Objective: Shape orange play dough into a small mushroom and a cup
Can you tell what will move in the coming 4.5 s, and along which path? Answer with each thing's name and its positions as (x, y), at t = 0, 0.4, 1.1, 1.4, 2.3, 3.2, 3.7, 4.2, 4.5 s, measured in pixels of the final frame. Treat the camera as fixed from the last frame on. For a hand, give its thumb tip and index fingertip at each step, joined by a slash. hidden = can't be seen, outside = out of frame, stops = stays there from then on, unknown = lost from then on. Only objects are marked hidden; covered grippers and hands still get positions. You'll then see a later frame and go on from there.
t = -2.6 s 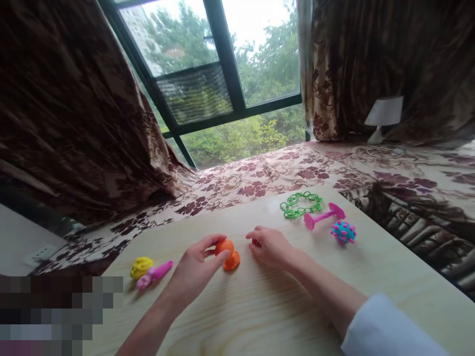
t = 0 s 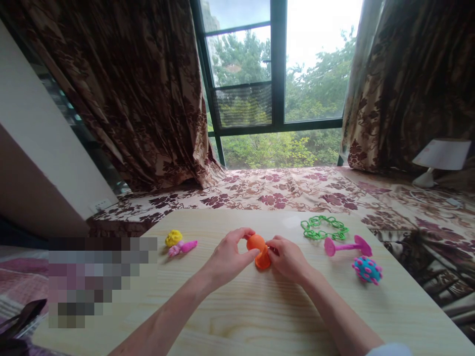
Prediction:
orange play dough dome cap: (256, 243) (265, 245) (266, 249) (245, 226) (224, 232) stops
orange play dough stem with flared base: (263, 260) (264, 264) (262, 263) (252, 251) (248, 246) (242, 230) (245, 230) (247, 230) (249, 231)
left hand: (254, 248)/(256, 234) (263, 253)/(266, 235) (263, 258)/(267, 239) (243, 230)/(246, 223) (225, 234)/(228, 227) (244, 231)/(250, 229) (244, 233)/(250, 228) (248, 239)/(252, 229) (250, 243)/(254, 230)
right hand: (270, 250)/(266, 255) (270, 250)/(268, 256) (268, 259)/(263, 255) (259, 250)/(257, 255) (257, 249)/(255, 254) (256, 242)/(251, 231) (259, 241)/(251, 233) (256, 244)/(252, 231) (258, 243)/(253, 237)

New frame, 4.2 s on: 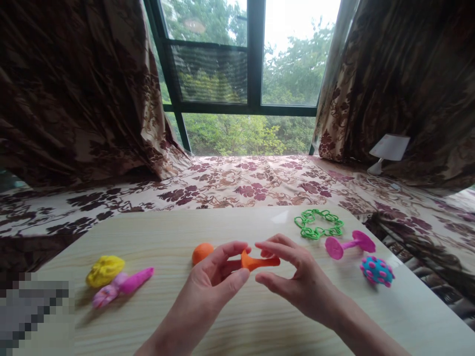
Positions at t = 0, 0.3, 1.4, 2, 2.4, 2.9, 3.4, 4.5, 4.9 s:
left hand: (249, 270)/(249, 248) (253, 275)/(253, 249) (247, 266)/(249, 248) (249, 268)/(249, 245) (249, 267)/(249, 246) (254, 274)/(256, 249) (256, 275)/(257, 250) (247, 257)/(251, 254) (244, 254)/(249, 256)
right hand: (262, 276)/(253, 254) (264, 271)/(254, 262) (267, 268)/(257, 264) (269, 267)/(262, 253) (269, 270)/(261, 258) (267, 275)/(260, 259) (267, 277)/(259, 263) (273, 271)/(261, 264) (272, 274)/(262, 257)

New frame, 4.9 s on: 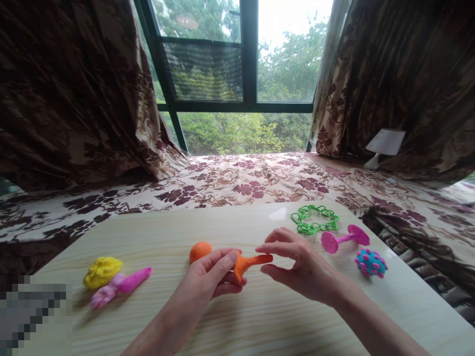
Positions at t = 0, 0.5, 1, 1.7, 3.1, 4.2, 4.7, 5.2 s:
orange play dough stem with flared base: (248, 263) (249, 265) (249, 267) (250, 272) (257, 277) (247, 275) (246, 273) (248, 277)
left hand: (239, 251)/(245, 253) (240, 253)/(248, 258) (240, 255)/(252, 263) (244, 266)/(255, 258) (250, 264)/(261, 265) (240, 263)/(256, 265) (240, 262)/(254, 254) (242, 264)/(255, 261)
right hand: (267, 270)/(256, 253) (266, 270)/(255, 255) (264, 276)/(254, 253) (262, 256)/(257, 262) (260, 254)/(257, 266) (259, 267)/(243, 257) (261, 264)/(247, 252) (259, 268)/(243, 257)

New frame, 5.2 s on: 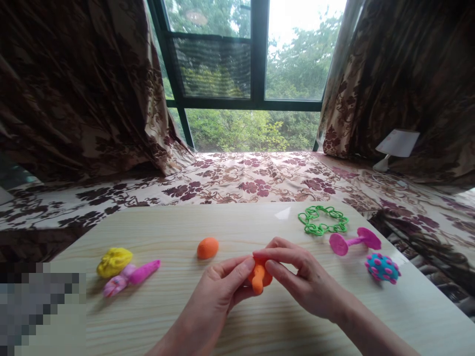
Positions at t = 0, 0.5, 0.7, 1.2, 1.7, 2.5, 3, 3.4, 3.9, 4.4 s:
right hand: (271, 266)/(254, 254) (271, 267)/(254, 257) (270, 270)/(253, 259) (272, 261)/(257, 250) (270, 266)/(257, 245) (271, 263)/(257, 249) (271, 264)/(257, 243) (270, 264)/(255, 257) (269, 265)/(255, 250) (271, 265)/(258, 244)

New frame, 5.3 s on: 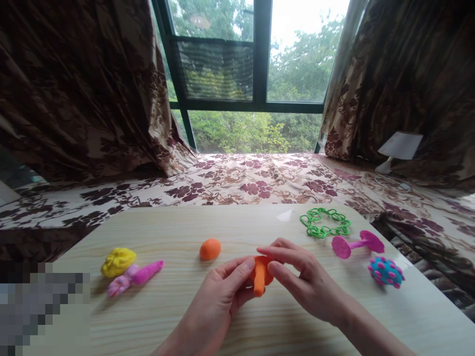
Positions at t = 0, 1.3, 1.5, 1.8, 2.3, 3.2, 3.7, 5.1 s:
left hand: (253, 262)/(266, 258) (254, 262)/(271, 265) (254, 264)/(269, 272) (253, 260)/(270, 259) (253, 262)/(265, 255) (252, 262)/(268, 261) (255, 264)/(269, 262) (254, 266)/(270, 266)
right hand: (274, 268)/(258, 252) (274, 270)/(257, 261) (272, 272)/(255, 265) (275, 269)/(260, 255) (274, 269)/(261, 248) (275, 267)/(260, 255) (274, 267)/(258, 258) (273, 267)/(258, 261)

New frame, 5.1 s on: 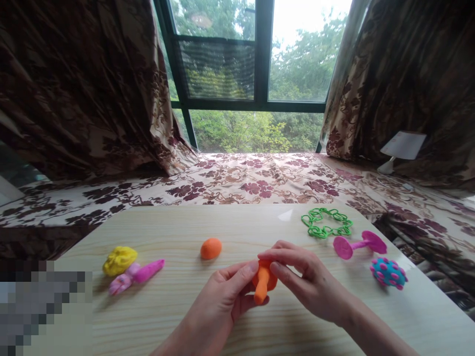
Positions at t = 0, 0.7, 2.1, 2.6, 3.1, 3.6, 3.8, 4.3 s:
orange play dough stem with flared base: (263, 280) (261, 275) (257, 272) (256, 269) (253, 265) (250, 268) (256, 262) (265, 276)
left hand: (256, 265)/(271, 266) (255, 265)/(269, 261) (252, 259)/(267, 256) (251, 260)/(263, 253) (249, 261)/(262, 257) (248, 259)/(260, 255) (249, 260)/(263, 259) (256, 262)/(269, 257)
right hand: (275, 267)/(259, 261) (272, 273)/(258, 259) (274, 271)/(259, 254) (272, 275)/(257, 250) (275, 265)/(262, 242) (267, 284)/(256, 253) (270, 273)/(257, 249) (272, 261)/(265, 264)

